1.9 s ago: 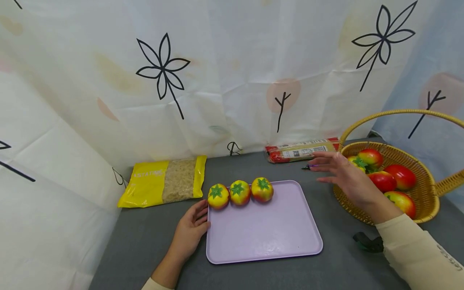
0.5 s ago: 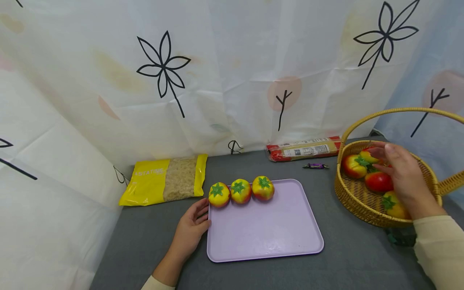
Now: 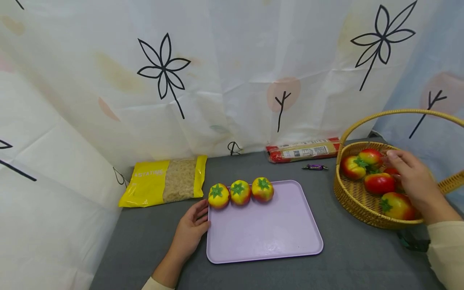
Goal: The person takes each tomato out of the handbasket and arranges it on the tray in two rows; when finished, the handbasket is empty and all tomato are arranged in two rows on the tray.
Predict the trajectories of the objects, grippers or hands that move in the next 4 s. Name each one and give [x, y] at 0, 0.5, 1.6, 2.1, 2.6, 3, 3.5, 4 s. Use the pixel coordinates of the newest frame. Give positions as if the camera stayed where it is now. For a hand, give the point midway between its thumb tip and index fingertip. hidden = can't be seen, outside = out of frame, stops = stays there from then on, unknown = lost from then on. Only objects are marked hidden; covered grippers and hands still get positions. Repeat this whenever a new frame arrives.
yellow-red tomato with green stem: [379, 184] [370, 185] [371, 171] [370, 166] [357, 169] [340, 171] [316, 177] [297, 188]
right hand: [385, 154] [371, 170] [372, 168] [367, 164] [354, 166] [342, 167] [317, 175] [298, 185]

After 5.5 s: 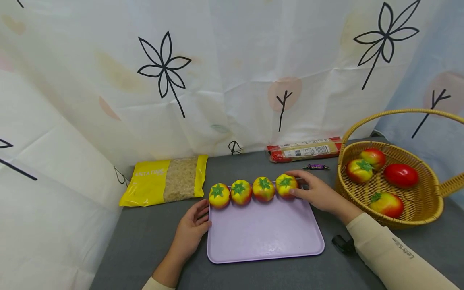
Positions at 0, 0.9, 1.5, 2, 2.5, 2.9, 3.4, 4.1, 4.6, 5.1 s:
right hand: [286, 182] [297, 172] [324, 157] [356, 150] [378, 149] [373, 154] [359, 167] [354, 173] [354, 166] [351, 163]

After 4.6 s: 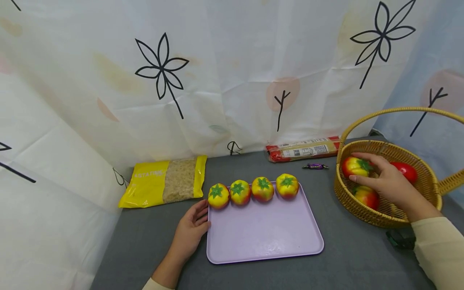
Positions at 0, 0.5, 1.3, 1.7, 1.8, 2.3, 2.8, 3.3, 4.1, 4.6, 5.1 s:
yellow-red tomato with green stem: [356, 168] [351, 166] [317, 177] [293, 192] [289, 194] [266, 211] [246, 216] [235, 219] [226, 220] [224, 220] [220, 222]
right hand: [352, 165] [350, 162] [316, 176] [291, 191] [286, 194] [261, 211] [241, 217] [230, 220] [220, 221] [219, 220] [224, 218]

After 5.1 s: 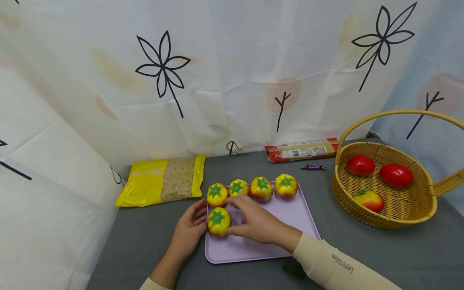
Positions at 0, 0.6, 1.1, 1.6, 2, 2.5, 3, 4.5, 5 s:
yellow-red tomato with green stem: [369, 201] [369, 201] [369, 201] [369, 201] [369, 201] [369, 201] [369, 201] [361, 193] [359, 191]
right hand: [223, 218] [249, 202] [276, 192] [314, 182] [345, 176] [368, 173] [369, 174] [359, 189] [358, 191]

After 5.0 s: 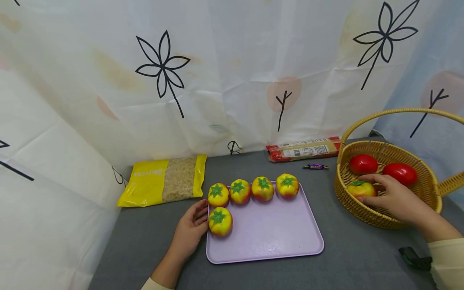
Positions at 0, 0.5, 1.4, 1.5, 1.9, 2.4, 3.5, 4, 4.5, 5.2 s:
yellow-red tomato with green stem: [362, 191] [363, 192] [363, 189] [363, 190] [366, 183] [362, 178] [298, 207] [277, 217] [261, 219] [248, 217]
right hand: [361, 191] [360, 191] [361, 191] [361, 190] [364, 181] [361, 178] [295, 209] [274, 219] [259, 220] [245, 218]

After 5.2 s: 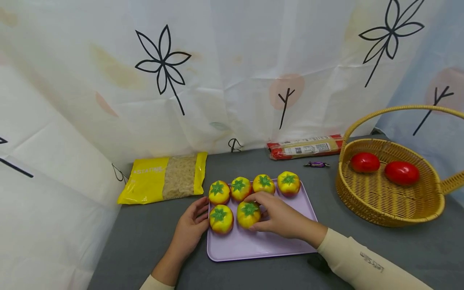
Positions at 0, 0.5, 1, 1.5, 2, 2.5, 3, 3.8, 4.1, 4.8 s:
right hand: [246, 216] [244, 216] [245, 215] [252, 209] [270, 195] [299, 181] [326, 169] [371, 150] [383, 147] [410, 147]

